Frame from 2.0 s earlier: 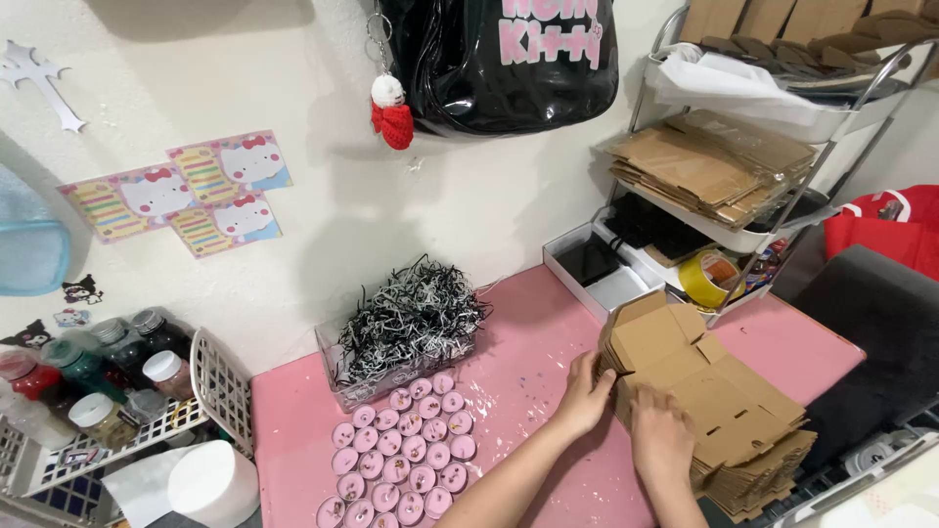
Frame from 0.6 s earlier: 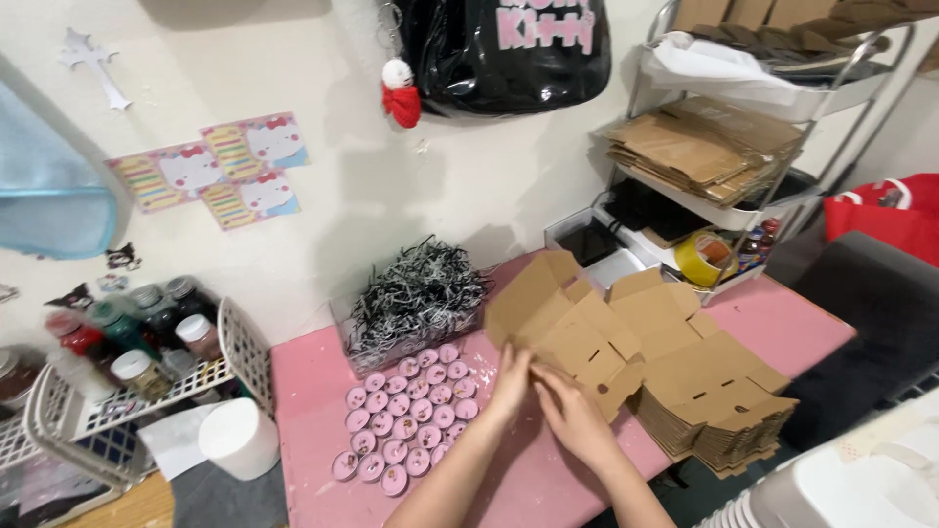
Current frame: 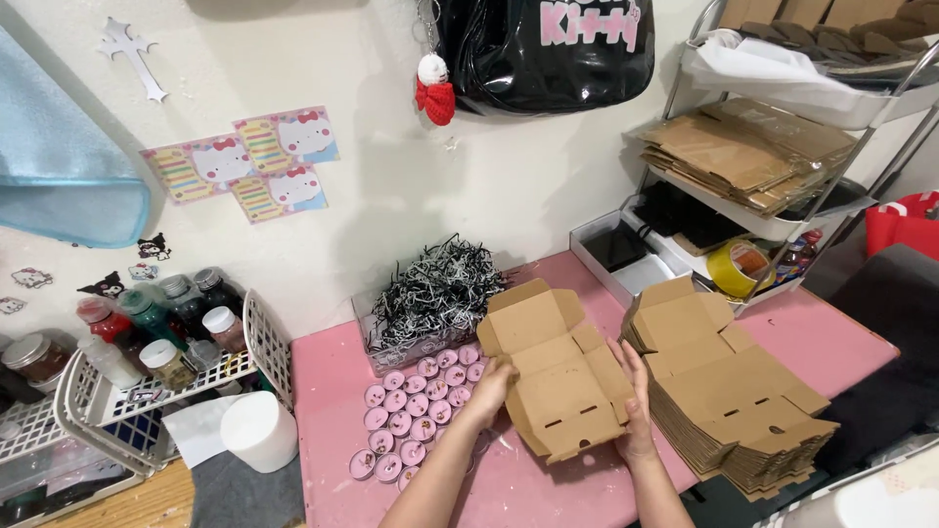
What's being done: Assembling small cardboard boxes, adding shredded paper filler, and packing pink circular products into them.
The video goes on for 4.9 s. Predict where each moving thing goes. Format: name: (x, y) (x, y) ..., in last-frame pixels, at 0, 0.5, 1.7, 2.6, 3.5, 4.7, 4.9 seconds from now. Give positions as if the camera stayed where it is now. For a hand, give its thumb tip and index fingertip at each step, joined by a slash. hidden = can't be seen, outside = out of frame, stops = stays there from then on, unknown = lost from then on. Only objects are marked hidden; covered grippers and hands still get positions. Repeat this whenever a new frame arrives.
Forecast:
brown cardboard mailer box: (555, 374) (562, 384) (566, 373) (568, 373) (570, 357) (564, 367) (566, 369)
left hand: (513, 368)/(515, 361) (515, 373)/(521, 370) (554, 392)/(532, 339) (547, 396)/(536, 356) (550, 387)/(523, 346) (545, 398)/(533, 370) (547, 402)/(525, 365)
right hand: (629, 399)/(624, 343) (643, 418)/(613, 350) (593, 386)/(605, 356) (621, 385)/(610, 363) (586, 393)/(612, 357) (594, 393)/(591, 380) (602, 405)/(602, 369)

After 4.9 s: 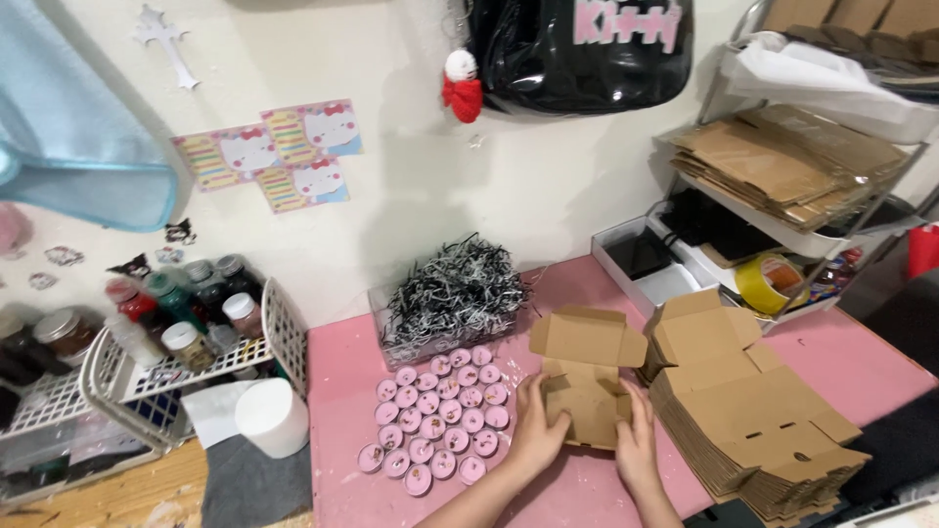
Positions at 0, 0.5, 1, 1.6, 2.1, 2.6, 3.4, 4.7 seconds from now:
brown cardboard mailer box: (585, 381) (578, 394) (557, 388) stops
stack of clear plastic bags: hidden hidden hidden (394, 315) (391, 306) (396, 304) (399, 310) (360, 268)
large pile of black and white shredded paper: (453, 293) (453, 293) (460, 285) (475, 280) (481, 279) (484, 282) (481, 281) (456, 285)
left hand: (564, 414)/(543, 375) (406, 326)/(407, 320) (376, 317)/(374, 300) (386, 323)/(387, 323) (389, 331)/(380, 335) (393, 309)/(379, 319) (393, 300)/(391, 287) (342, 255)/(336, 245)
right hand: (621, 421)/(623, 384) (575, 385)/(577, 345) (397, 323)/(381, 321) (407, 335)/(427, 310) (445, 310)/(433, 293) (445, 314)/(438, 297) (443, 300)/(442, 279) (412, 334)/(407, 303)

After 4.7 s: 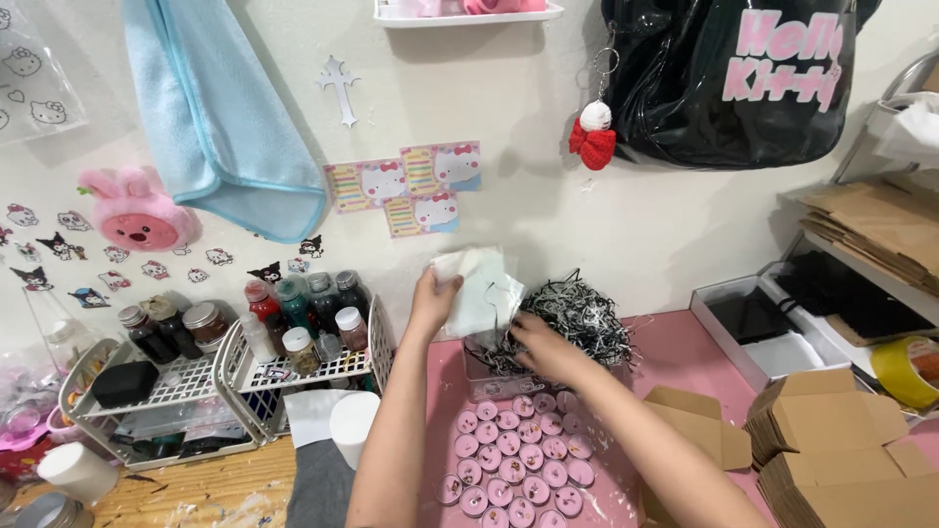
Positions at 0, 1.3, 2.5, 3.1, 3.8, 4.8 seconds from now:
stack of clear plastic bags: (478, 293) (661, 360) (654, 369) stops
single clear plastic bag: hidden hidden (663, 360) (632, 432) (629, 444) (622, 467)
large pile of black and white shredded paper: (569, 323) (543, 323) stops
left hand: (460, 278)/(455, 268) (609, 362)/(587, 334) (618, 401)/(639, 361) (629, 415)/(623, 416) (630, 415)/(628, 414) (631, 445)/(621, 428)
right hand: (518, 366)/(516, 334) (673, 373)/(686, 357) (706, 361)/(706, 358) (670, 423)/(666, 412) (672, 433)/(671, 406) (642, 461)/(643, 446)

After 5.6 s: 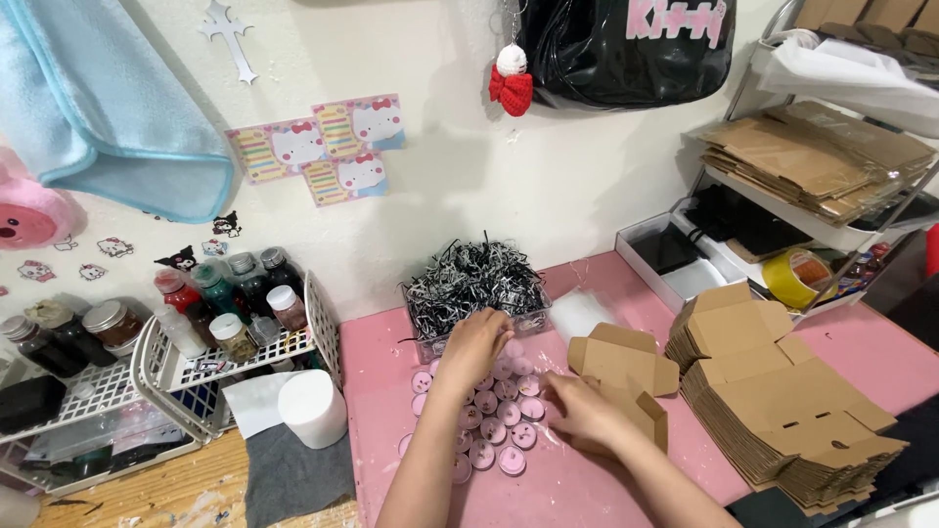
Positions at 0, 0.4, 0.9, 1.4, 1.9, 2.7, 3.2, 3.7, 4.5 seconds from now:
brown cardboard mailer box: (625, 384) (625, 384) (625, 384) (625, 384) (625, 384) (625, 384) (625, 384) (624, 382) (605, 371)
single clear plastic bag: (514, 367) (516, 363) (553, 393) (549, 396) (553, 397) (572, 404) (567, 406) (559, 405) (542, 403)
pink round tealight candle: (533, 408) (537, 399) (558, 338) (557, 361) (562, 380) (572, 410) (544, 403) stops
left hand: (512, 333)/(505, 330) (513, 337)/(508, 332) (546, 381)/(547, 372) (553, 381)/(553, 373) (554, 363)/(553, 349) (545, 391)/(547, 376) (526, 386)/(534, 377) (568, 434)/(566, 393) (509, 310)/(489, 257)
right hand: (551, 422)/(545, 390) (537, 417)/(538, 382) (573, 348)/(561, 315) (583, 364)/(551, 342) (564, 367)/(557, 350) (580, 375)/(569, 363) (581, 387)/(577, 363) (597, 445)/(595, 432) (499, 292)/(508, 252)

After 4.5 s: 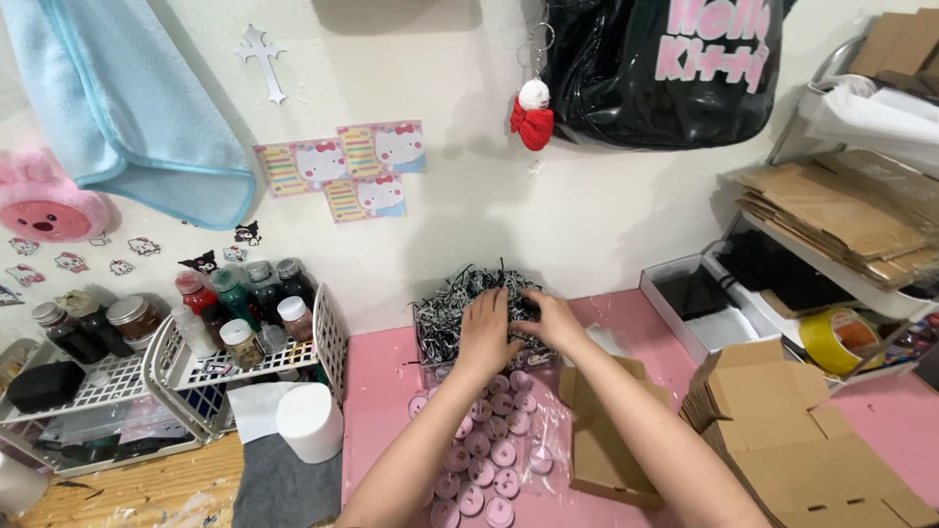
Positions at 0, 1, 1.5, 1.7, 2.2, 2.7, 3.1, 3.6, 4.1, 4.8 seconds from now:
small tuft of black and white shredded paper: hidden (505, 293) (509, 283) (516, 277) (607, 231) (657, 368) (632, 437) (619, 432) (618, 427) (615, 420)
left hand: (518, 344)/(501, 288) (508, 315)/(489, 288) (494, 313)/(488, 302) (487, 318)/(482, 313) (482, 323)/(473, 320) (507, 341)/(508, 303) (618, 441)/(631, 411) (584, 417)/(586, 418) (586, 424)/(596, 400) (583, 416)/(597, 402)
right hand: (511, 324)/(523, 284) (509, 306)/(512, 280) (523, 279)/(523, 271) (540, 270)/(538, 259) (635, 232)/(631, 223) (692, 382)/(664, 355) (641, 432)/(627, 421) (635, 437)/(628, 397) (642, 431)/(630, 394) (650, 417)/(648, 402)

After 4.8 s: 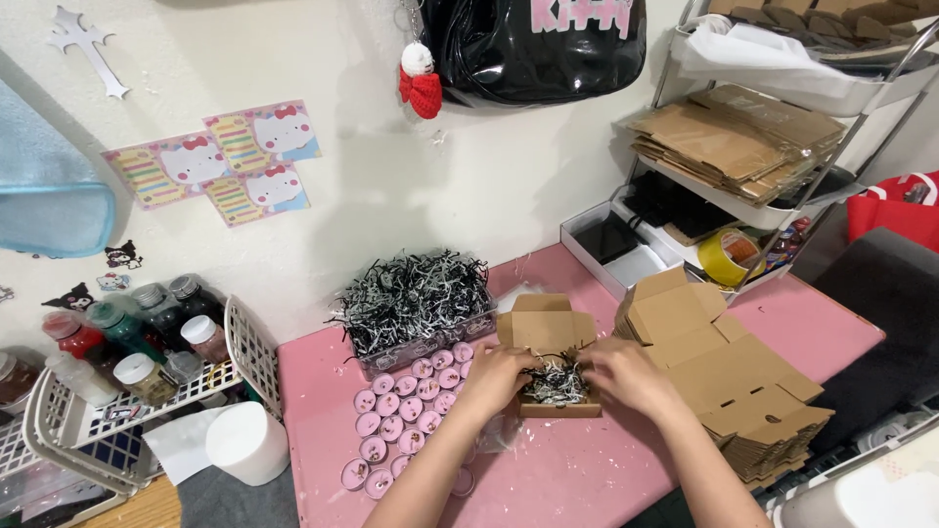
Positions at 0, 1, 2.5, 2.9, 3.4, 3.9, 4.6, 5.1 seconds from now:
brown cardboard mailer box: (553, 359) (553, 359) (552, 365) (554, 364) (566, 357) (582, 367) (563, 360) (556, 364)
single clear plastic bag: (499, 430) (492, 413) (553, 397) (555, 399) (568, 394) stops
pink round tealight candle: hidden (487, 431) (560, 405) (563, 410) (576, 409) stops
left hand: (527, 381)/(538, 365) (482, 374)/(486, 358) (534, 420)/(521, 349) (549, 431)/(521, 355) (546, 425)/(532, 351) (559, 438)/(545, 357) (553, 407)/(500, 324) (542, 390)/(507, 323)
right hand: (588, 369)/(584, 355) (508, 456)/(507, 426) (582, 375)/(591, 349) (582, 382)/(601, 350) (606, 369)/(599, 360) (616, 374)/(618, 361) (624, 352)/(594, 340) (623, 354)/(598, 336)

